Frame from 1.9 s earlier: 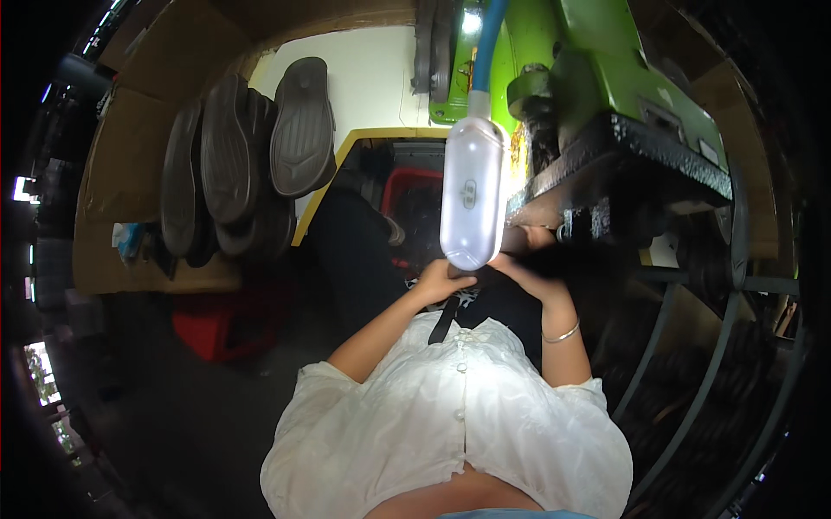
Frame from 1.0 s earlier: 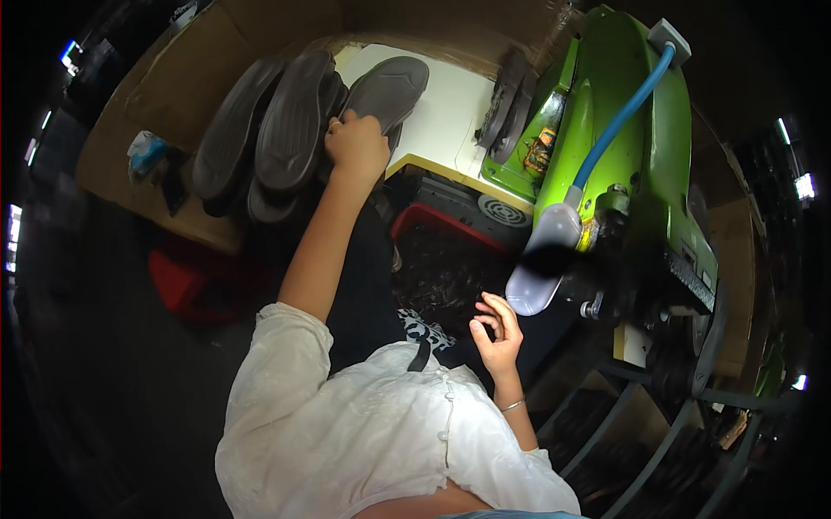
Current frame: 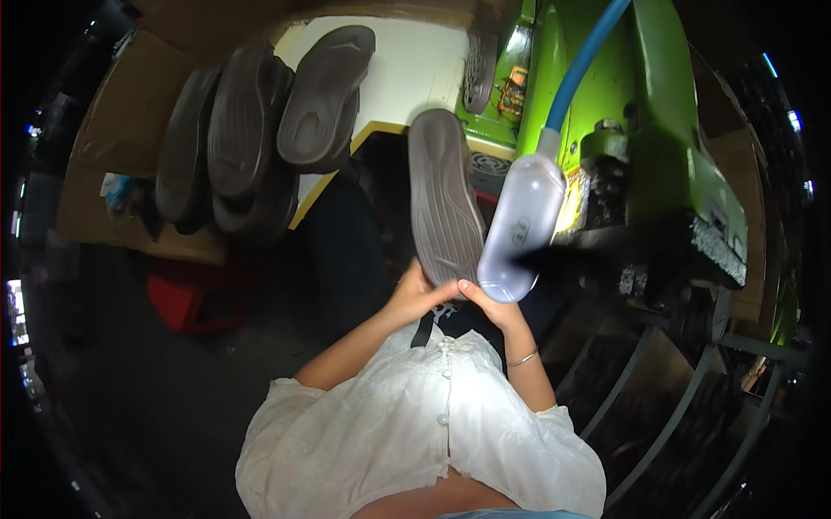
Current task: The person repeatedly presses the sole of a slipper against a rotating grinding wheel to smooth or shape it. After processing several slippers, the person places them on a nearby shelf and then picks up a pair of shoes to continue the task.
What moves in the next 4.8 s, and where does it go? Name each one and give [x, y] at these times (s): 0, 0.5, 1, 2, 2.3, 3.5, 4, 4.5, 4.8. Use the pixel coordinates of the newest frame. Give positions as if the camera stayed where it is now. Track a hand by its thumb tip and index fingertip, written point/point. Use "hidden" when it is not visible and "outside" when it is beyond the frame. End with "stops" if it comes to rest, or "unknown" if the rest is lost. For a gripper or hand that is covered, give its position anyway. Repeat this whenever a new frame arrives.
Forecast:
brown slipper sole: [444, 197] [515, 303] [512, 301] [531, 284] [500, 287] [520, 303] [527, 295] [523, 285] [492, 279]
left hand: [459, 284]/[443, 242] [509, 314]/[507, 276] [524, 292]/[525, 263] [436, 277]/[437, 255] [381, 277]/[385, 261] [519, 280]/[517, 265] [473, 290]/[481, 270] [437, 284]/[437, 268] [384, 282]/[386, 257]
right hand: [465, 286]/[468, 255] [461, 325]/[463, 304] [469, 339]/[471, 319] [629, 291]/[625, 259] [589, 284]/[577, 251] [496, 345]/[496, 294] [617, 307]/[622, 282] [633, 294]/[625, 252] [588, 287]/[584, 242]

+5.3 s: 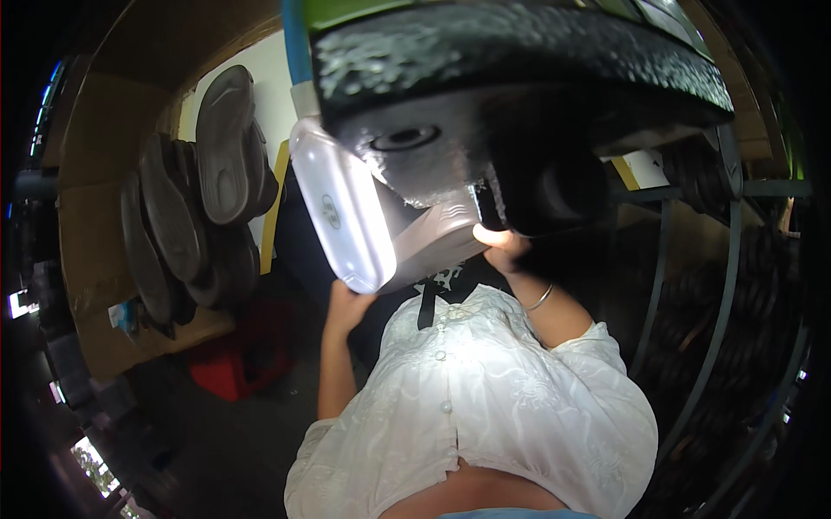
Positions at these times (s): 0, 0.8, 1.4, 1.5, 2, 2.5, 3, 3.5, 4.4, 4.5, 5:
brown slipper sole: [422, 241] [515, 234] [498, 231] [471, 246] [434, 272] [398, 248] [383, 233] [513, 211] [492, 215] [484, 222] [408, 256]
left hand: [376, 291]/[375, 275] [436, 230]/[443, 234] [450, 241]/[453, 241] [419, 224]/[431, 224] [382, 240]/[396, 221] [328, 234]/[361, 205] [301, 255]/[324, 214] [483, 236]/[473, 215] [403, 257]/[397, 234] [395, 262]/[388, 239] [323, 297]/[322, 274]
right hand: [478, 229]/[468, 167] [578, 216]/[586, 179] [511, 238]/[524, 201] [477, 240]/[490, 208] [429, 238]/[424, 224] [421, 255]/[409, 231] [474, 258]/[468, 225] [661, 161]/[655, 141] [601, 177]/[598, 148] [591, 177]/[587, 147] [497, 215]/[492, 186]

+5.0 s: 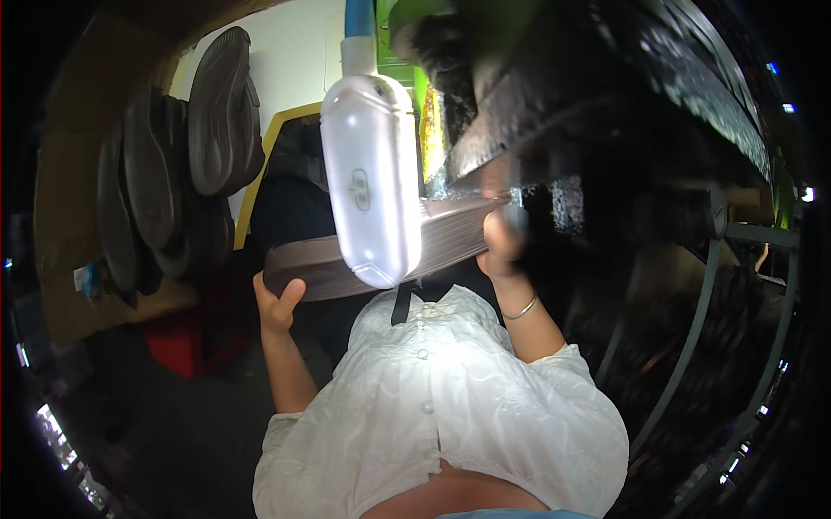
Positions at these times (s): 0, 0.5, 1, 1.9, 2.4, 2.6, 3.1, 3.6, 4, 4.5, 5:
brown slipper sole: [390, 249] [343, 236] [317, 197] [209, 114] stops
brown slipper sole: [346, 27] [346, 27] [346, 27] outside [358, 179] [377, 236] [473, 246] [511, 237] [479, 228] [420, 248] [402, 253]
left hand: [299, 282]/[299, 257] [246, 244]/[252, 228] [228, 194]/[215, 177] [378, 44]/[341, 26] [396, 235]/[337, 200] [364, 223]/[309, 193] [482, 230]/[468, 197] [447, 247]/[442, 221] [395, 248]/[391, 225] [316, 276]/[318, 254] [329, 294]/[321, 268]
right hand: [488, 221]/[488, 191] [430, 241]/[423, 227] [408, 258]/[405, 240] [429, 241]/[422, 219] [420, 248]/[416, 218] [436, 281]/[428, 267] [432, 296]/[428, 267] [598, 248]/[599, 224] [629, 182]/[617, 157] [538, 212]/[512, 195] [479, 222]/[456, 190]

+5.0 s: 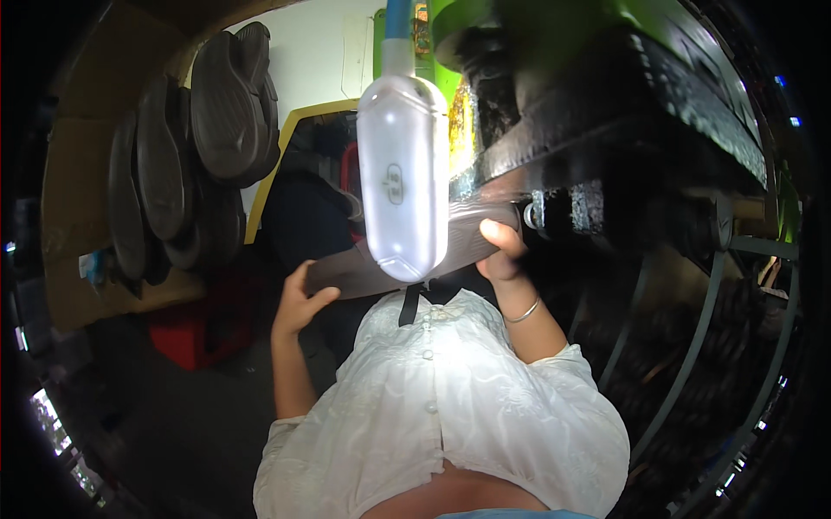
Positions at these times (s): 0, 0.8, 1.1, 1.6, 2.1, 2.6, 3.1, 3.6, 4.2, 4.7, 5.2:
brown slipper sole: [415, 253] [486, 252] [500, 240] [481, 234] [445, 238] [440, 231] [501, 242] [486, 250] [495, 251] [492, 254] [478, 237]
left hand: [338, 292]/[332, 266] [457, 233]/[453, 212] [441, 250]/[445, 240] [405, 258]/[409, 253] [347, 272]/[354, 258] [356, 266]/[353, 251] [419, 248]/[429, 241] [441, 224]/[454, 225] [464, 258]/[470, 247] [475, 282]/[456, 230] [466, 244]/[452, 217]
right hand: [492, 226]/[469, 193] [498, 300]/[490, 278] [600, 244]/[596, 214] [613, 221]/[605, 180] [559, 215]/[542, 169] [481, 234]/[486, 164] [589, 220]/[588, 188] [512, 254]/[515, 215] [530, 243]/[529, 207] [507, 275]/[518, 220] [491, 228]/[492, 201]

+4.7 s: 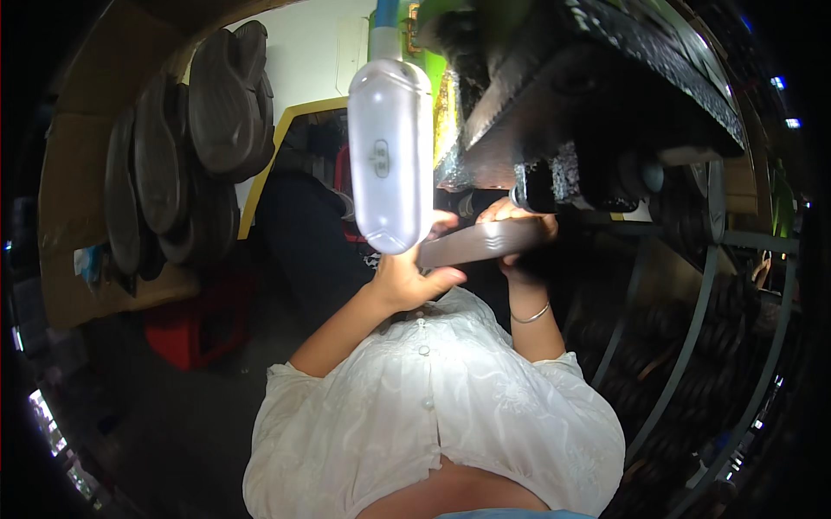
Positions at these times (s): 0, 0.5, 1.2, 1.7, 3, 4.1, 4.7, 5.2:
brown slipper sole: [483, 243] [473, 226] [408, 183] [218, 86] [230, 118] [468, 375] hidden hidden
double stack of brown slipper soles: [192, 139] [192, 139] [192, 139] [192, 139] [194, 135] [498, 373] [531, 425] [593, 387]
left hand: [467, 275]/[448, 224] [458, 236]/[444, 210] [264, 236]/[244, 242] [245, 239]/[232, 235] [169, 184]/[188, 183] [423, 377]/[421, 333] [543, 409]/[546, 383] [510, 300]/[503, 290]
right hand: [499, 267]/[509, 213] [483, 221]/[483, 195] [497, 219]/[482, 200] [258, 137]/[284, 88] [234, 123]/[291, 114] [466, 405]/[448, 387] [536, 448]/[528, 435] [548, 385]/[535, 373]

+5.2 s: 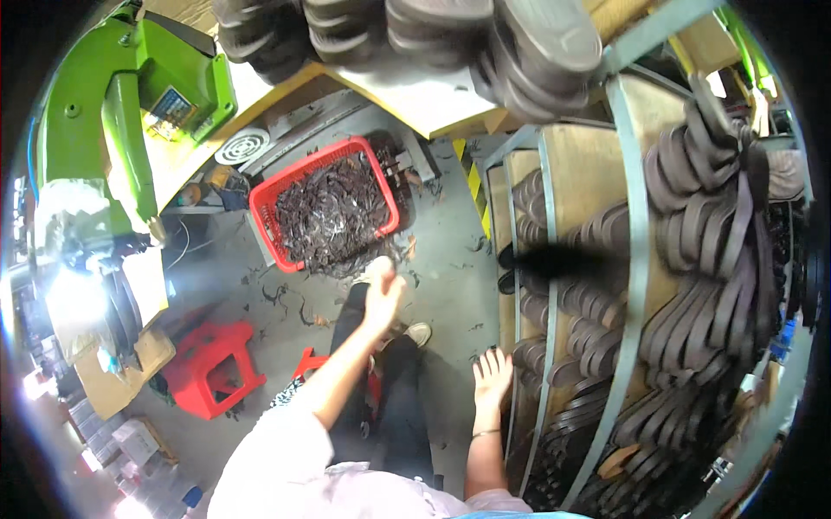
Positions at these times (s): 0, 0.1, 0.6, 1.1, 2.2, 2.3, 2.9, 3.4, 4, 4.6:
double stack of brown slipper soles: [493, 39] [493, 39] [499, 13] [497, 71] [442, 392] [443, 406] [499, 449] [507, 445] [530, 424] hidden
left hand: [406, 285]/[401, 274] [384, 209]/[378, 196] [415, 24]/[439, 31] [397, 98]/[400, 102] [380, 426]/[377, 363] [388, 439]/[384, 376] [463, 468]/[485, 425] [481, 459]/[499, 419] [469, 401]/[471, 394] [200, 79]/[234, 75]
right hand: [515, 360]/[500, 348] [531, 306]/[513, 287] [609, 95]/[579, 81] [594, 175]/[571, 151] [490, 415]/[476, 400] [487, 424]/[474, 409] [482, 473]/[475, 462] [495, 472]/[489, 461] [538, 449]/[536, 437] [501, 47]/[467, 53]

